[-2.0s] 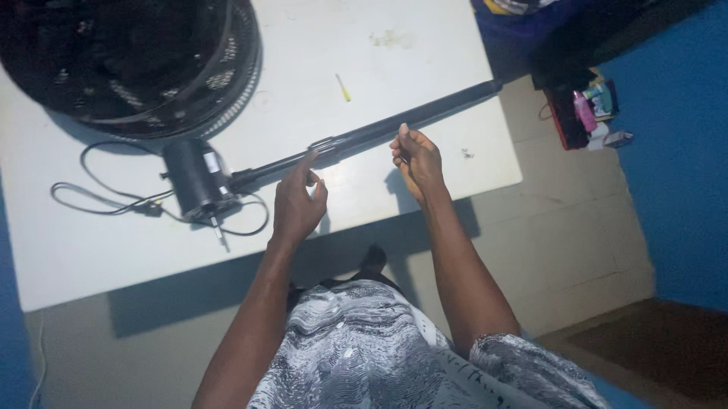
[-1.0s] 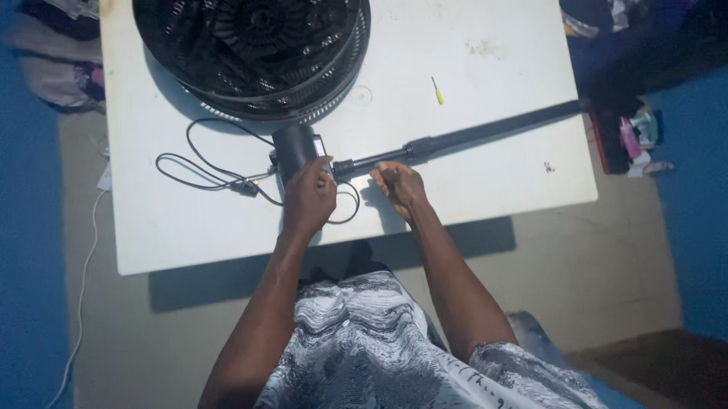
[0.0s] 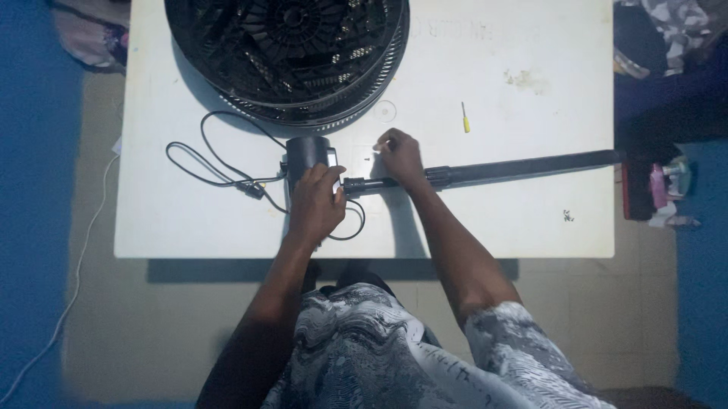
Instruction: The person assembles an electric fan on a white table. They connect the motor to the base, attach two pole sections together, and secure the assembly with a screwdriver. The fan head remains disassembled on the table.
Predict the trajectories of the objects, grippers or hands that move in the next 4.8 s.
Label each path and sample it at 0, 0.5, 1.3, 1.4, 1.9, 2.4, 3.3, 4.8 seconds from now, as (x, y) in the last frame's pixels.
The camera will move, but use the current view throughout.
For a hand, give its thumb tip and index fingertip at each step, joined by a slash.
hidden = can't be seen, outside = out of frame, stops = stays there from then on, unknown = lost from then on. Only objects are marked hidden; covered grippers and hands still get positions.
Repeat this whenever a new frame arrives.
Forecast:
black fan motor with cord: (308, 165) (310, 169) (311, 165) (311, 163) (313, 162) (316, 159) (316, 160) (325, 169)
black telescopic fan pole: (480, 172) (484, 173) (483, 176) (484, 174) (488, 175) (493, 173) (496, 175) (488, 182)
left hand: (341, 192)/(342, 170) (359, 198)/(350, 179) (359, 195)/(353, 187) (361, 193)/(353, 183) (363, 192)/(355, 181) (367, 191)/(358, 183) (365, 193)/(359, 181) (349, 203)/(309, 152)
right hand: (379, 150)/(381, 145) (387, 189)/(386, 179) (378, 183)/(383, 185) (379, 183)/(384, 184) (373, 185)/(375, 179) (375, 182)/(380, 171) (391, 190)/(383, 173) (388, 168)/(387, 162)

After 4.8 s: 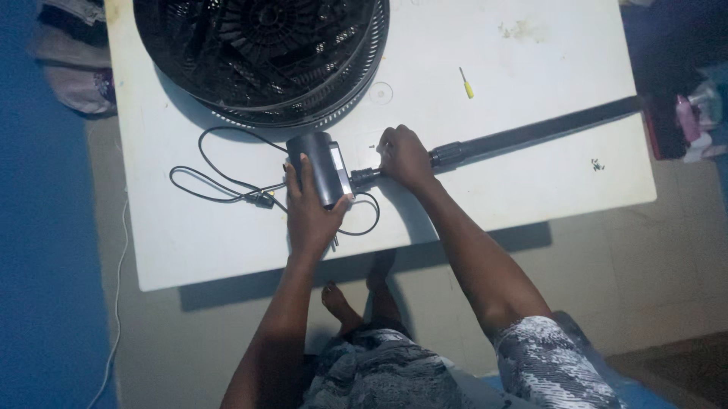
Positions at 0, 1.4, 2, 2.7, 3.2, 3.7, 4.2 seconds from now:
black telescopic fan pole: (495, 142) (495, 142) (501, 143) (509, 149) (513, 146) (502, 147) (501, 136)
small yellow screwdriver: (466, 84) (466, 84) (466, 84) (466, 84) (464, 88) (439, 101) (432, 151)
small dark screw: (371, 147) (383, 173) (389, 146) hidden hidden hidden hidden
left hand: (352, 198)/(299, 154) (355, 205)/(338, 173) (385, 162)/(384, 148) (395, 129)/(393, 128) (401, 130)/(397, 131) (386, 147)/(383, 147) (373, 169)/(371, 166)
right hand: (387, 152)/(384, 146) (386, 175)/(386, 169) (392, 147)/(394, 147) (428, 104)/(426, 102) (458, 98)/(473, 96) (437, 116)/(439, 105) (424, 152)/(424, 149)

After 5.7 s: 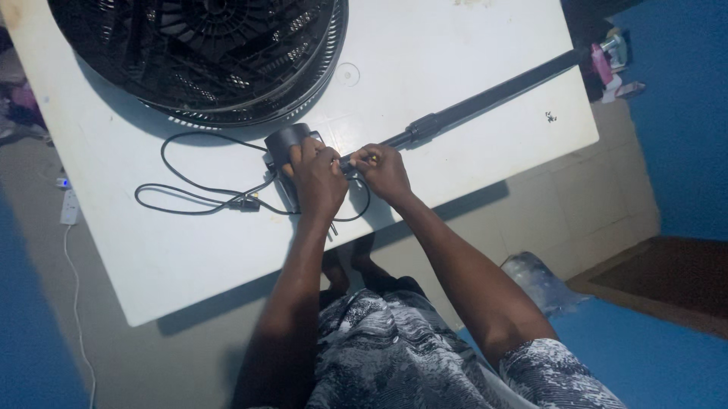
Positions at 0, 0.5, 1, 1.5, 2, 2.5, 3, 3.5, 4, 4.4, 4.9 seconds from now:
small yellow screwdriver: (369, 159) (351, 156) (361, 158) (382, 156) (375, 149) (364, 153) (363, 153) (362, 154) (362, 154) hidden hidden
right hand: (352, 161)/(353, 160) (347, 163)/(350, 162) (344, 163)/(350, 159) (380, 157)/(385, 156) (370, 151)/(370, 147) (362, 156)/(365, 150) (361, 159)/(363, 151) (360, 158)/(362, 151) (361, 159)/(362, 152) (355, 162)/(356, 157) (351, 160)/(358, 160)

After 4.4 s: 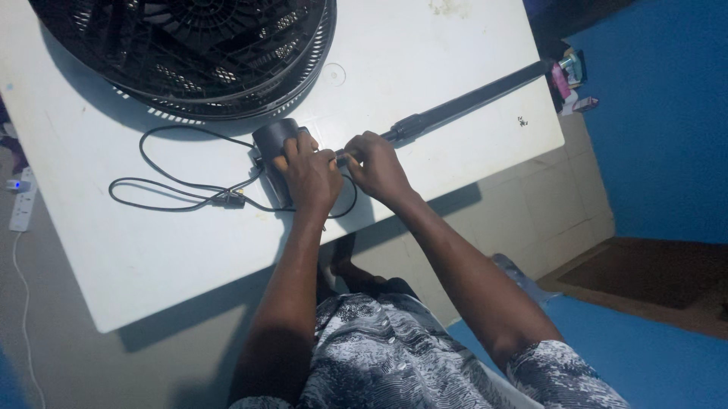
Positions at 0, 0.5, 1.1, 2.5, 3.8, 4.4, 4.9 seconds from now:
right hand: (348, 160)/(349, 155) (344, 158)/(351, 158) (337, 153)/(352, 157) (344, 165)/(345, 157) (330, 149)/(347, 153) (335, 151)/(350, 161) (350, 159)/(349, 153)

